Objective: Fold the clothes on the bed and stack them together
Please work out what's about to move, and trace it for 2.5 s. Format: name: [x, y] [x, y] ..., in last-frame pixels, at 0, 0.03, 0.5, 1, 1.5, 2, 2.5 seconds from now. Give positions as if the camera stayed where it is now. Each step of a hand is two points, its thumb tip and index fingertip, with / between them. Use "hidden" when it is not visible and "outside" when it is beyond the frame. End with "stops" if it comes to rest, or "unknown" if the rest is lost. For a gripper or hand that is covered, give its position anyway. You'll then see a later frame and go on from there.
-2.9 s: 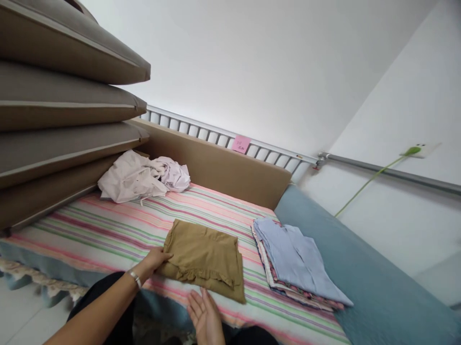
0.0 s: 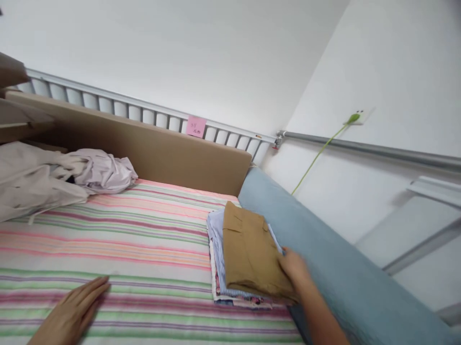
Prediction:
folded khaki garment: [252, 254] [251, 253] [255, 248] [245, 248] [246, 247] [238, 247] [238, 247]
right hand: [272, 250]/[270, 245] [268, 245]/[266, 240] [230, 222]/[231, 221] [227, 231]/[224, 224] [227, 229]/[227, 221] [233, 229]/[236, 222] [229, 230]/[236, 221]

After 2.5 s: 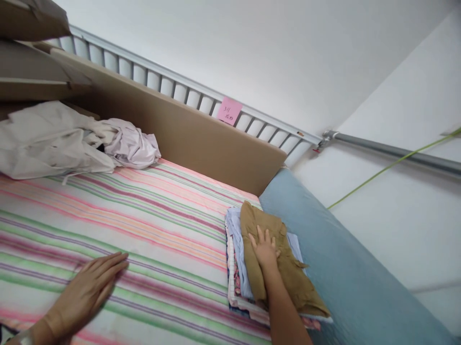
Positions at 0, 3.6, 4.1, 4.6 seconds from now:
white shirt: [49, 142] [42, 283] outside [40, 292]
left hand: [117, 282]/[131, 265] [53, 243]/[62, 223] outside outside
right hand: [252, 234]/[260, 226] [166, 282]/[171, 272] [146, 294]/[149, 283] [193, 264]/[199, 257]

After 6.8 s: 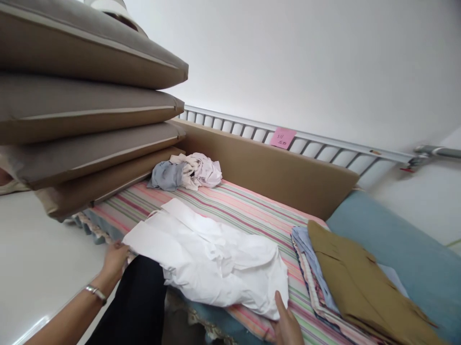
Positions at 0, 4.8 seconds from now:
white shirt: [212, 261] [216, 251]
right hand: [276, 290]/[270, 289] [289, 270]/[283, 269]

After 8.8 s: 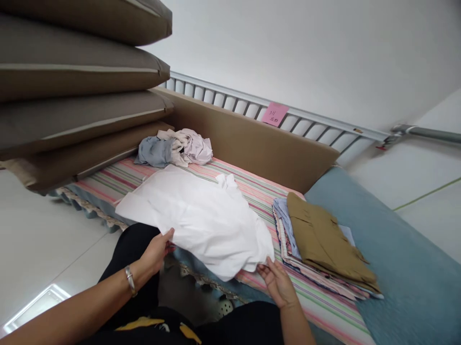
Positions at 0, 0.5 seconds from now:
left hand: [175, 230]/[175, 234] [177, 245]/[175, 252]
right hand: [264, 259]/[264, 256] [239, 286]/[242, 282]

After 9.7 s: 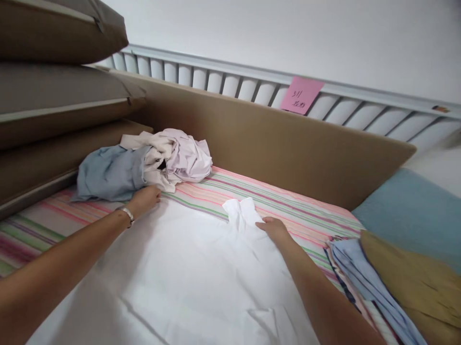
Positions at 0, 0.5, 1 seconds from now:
left hand: [159, 200]/[158, 201] [159, 184]/[162, 181] [235, 269]/[236, 247]
right hand: [257, 224]/[258, 223] [266, 193]/[269, 187] [298, 248]/[296, 262]

